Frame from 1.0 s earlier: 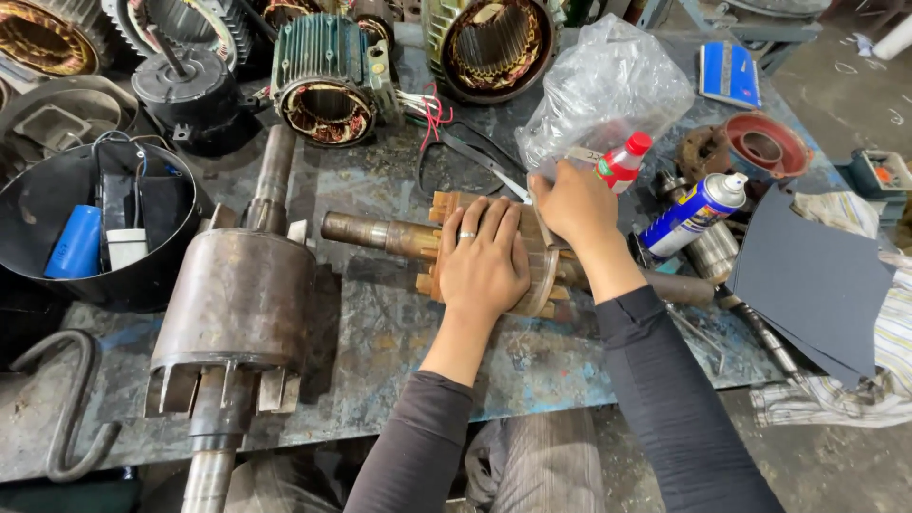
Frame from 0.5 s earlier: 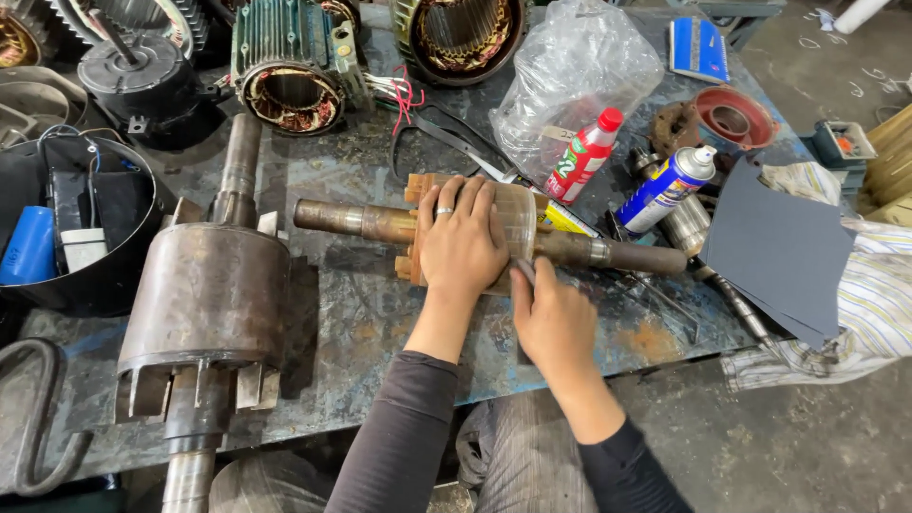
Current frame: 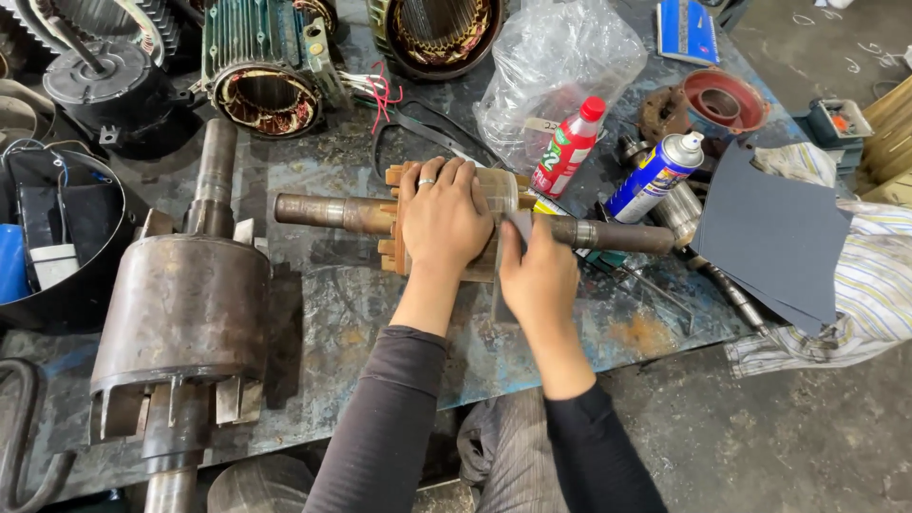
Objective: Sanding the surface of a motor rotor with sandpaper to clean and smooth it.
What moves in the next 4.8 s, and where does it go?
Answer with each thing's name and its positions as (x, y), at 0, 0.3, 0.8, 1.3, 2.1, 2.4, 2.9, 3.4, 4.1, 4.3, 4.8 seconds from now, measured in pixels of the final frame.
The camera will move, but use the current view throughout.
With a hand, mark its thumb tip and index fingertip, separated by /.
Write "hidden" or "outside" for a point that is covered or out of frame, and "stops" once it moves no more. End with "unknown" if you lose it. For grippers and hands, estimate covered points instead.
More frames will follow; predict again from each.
folded dark sandpaper: (509, 264) (509, 204) (506, 185) (504, 258) (488, 167) (496, 177) (544, 363) (652, 433) (660, 400) (624, 393) (566, 397)
rusty orange motor rotor with shaft: (456, 224) (454, 222) (456, 230) (457, 229) (458, 229) (453, 235) (456, 234) (455, 239) (461, 243) stops
left hand: (476, 177)/(471, 168) (476, 184)/(472, 168) (471, 194)/(471, 177) (472, 183)/(471, 176) (471, 203)/(474, 181) (471, 203)/(471, 185) (512, 213)/(487, 184) (443, 206)/(426, 175) (446, 246)/(426, 199) (564, 296)/(535, 241) (564, 412)/(561, 372)
right hand: (505, 225)/(527, 230) (493, 156)/(515, 157) (496, 145)/(514, 148) (499, 267)/(514, 272) (480, 138)/(495, 142) (489, 147)/(505, 155) (523, 333)/(543, 332) (660, 395)/(657, 396) (680, 399)/(670, 366) (647, 385)/(637, 336) (599, 384)/(571, 336)

